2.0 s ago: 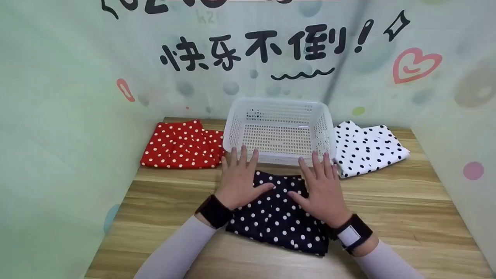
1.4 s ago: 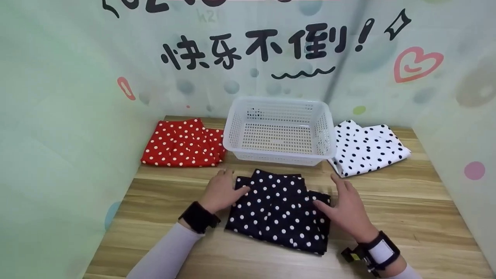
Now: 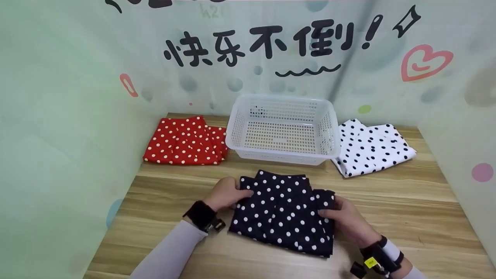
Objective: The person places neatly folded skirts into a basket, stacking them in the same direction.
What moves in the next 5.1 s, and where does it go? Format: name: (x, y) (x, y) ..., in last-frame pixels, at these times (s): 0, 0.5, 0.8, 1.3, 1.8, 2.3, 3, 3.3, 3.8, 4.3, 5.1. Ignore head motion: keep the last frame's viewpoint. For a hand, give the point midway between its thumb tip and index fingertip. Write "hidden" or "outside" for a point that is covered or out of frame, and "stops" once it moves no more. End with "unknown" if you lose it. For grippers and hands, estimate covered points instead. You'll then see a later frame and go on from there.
black polka dot skirt: (284, 215) (289, 215) (289, 215) (289, 214) (290, 209) (296, 190) (292, 150) (286, 136) (288, 126) (289, 121) (284, 129)
left hand: (245, 189) (256, 195) (256, 195) (256, 195) (254, 187) (258, 168) (252, 135) (247, 121) (252, 109) (249, 107) (247, 110)
right hand: (317, 201) (315, 202) (316, 200) (318, 199) (319, 195) (328, 174) (322, 133) (323, 125) (326, 117) (324, 115) (320, 116)

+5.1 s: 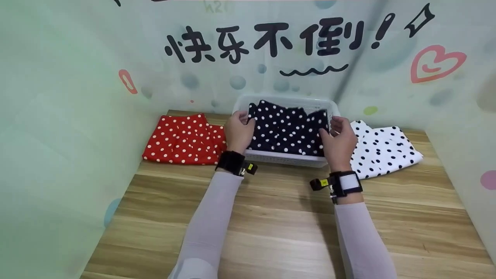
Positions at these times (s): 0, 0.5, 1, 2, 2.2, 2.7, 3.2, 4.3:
white polka dot skirt: (378, 150) (378, 150) (378, 150) (378, 150) (378, 150) (378, 150) (381, 152) (384, 166)
left hand: (250, 110) (254, 110) (273, 114) (325, 153) (344, 182) (342, 170) (355, 173) (353, 182)
right hand: (326, 117) (324, 117) (333, 116) (399, 132) (417, 142) (433, 154) (415, 153) (416, 169)

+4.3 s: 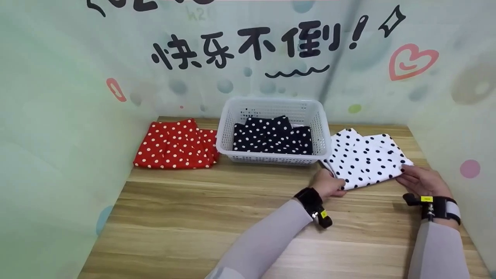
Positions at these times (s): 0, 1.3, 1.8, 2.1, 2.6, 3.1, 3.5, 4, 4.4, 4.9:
white polka dot skirt: (365, 159) (338, 202) (305, 208) (292, 210) (291, 210) (287, 208) (288, 209) (290, 209) (294, 206) (288, 151)
left hand: (341, 178) (303, 223) (263, 223) (248, 221) (253, 209) (255, 209) (255, 211) (255, 210) (251, 202) (249, 152)

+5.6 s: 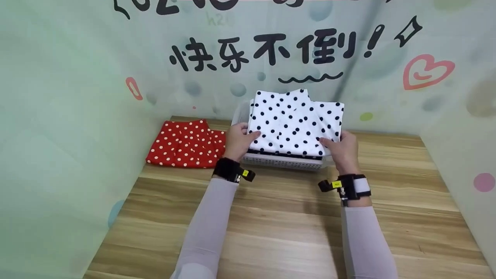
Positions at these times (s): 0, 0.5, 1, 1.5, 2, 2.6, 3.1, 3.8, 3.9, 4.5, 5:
white polka dot skirt: (294, 125) (289, 126) (285, 139) stops
red polka dot skirt: (187, 145) (187, 145) (187, 145) (187, 145) (187, 145) (187, 145) (187, 145) (191, 145) (190, 145) (193, 146) (189, 161)
left hand: (257, 124) (253, 125) (249, 118) (251, 119) (254, 121) (237, 127) (197, 136) (163, 146) (160, 146) (165, 150) (160, 168)
right hand: (322, 131) (318, 131) (331, 124) (317, 125) (301, 128) (268, 144) (231, 179) (227, 160) (226, 159) (225, 161) (223, 162)

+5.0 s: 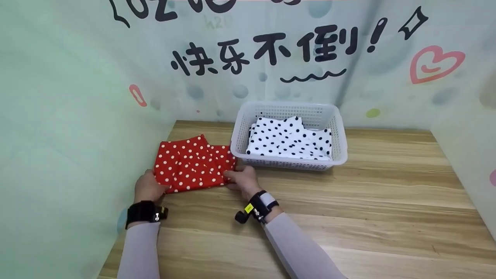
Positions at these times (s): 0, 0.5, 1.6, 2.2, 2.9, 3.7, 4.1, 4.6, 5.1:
red polka dot skirt: (194, 165) (192, 179) (227, 201) (282, 210) (302, 213) (304, 214) (302, 213) (301, 216) (306, 200)
left hand: (166, 173) (162, 190) (196, 207) (252, 211) (267, 215) (278, 207) (273, 209) (271, 210) (269, 200)
right hand: (228, 165) (220, 179) (257, 203) (313, 217) (333, 219) (329, 216) (328, 216) (329, 220) (344, 209)

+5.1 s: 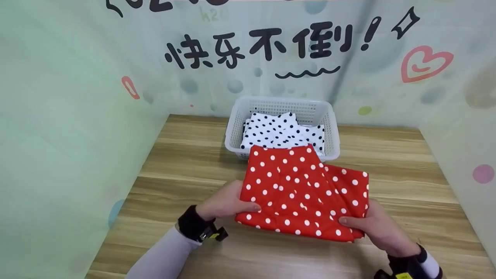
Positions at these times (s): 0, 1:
red polka dot skirt: (301, 194) (292, 115)
left hand: (263, 193) (252, 115)
right hand: (336, 203) (324, 124)

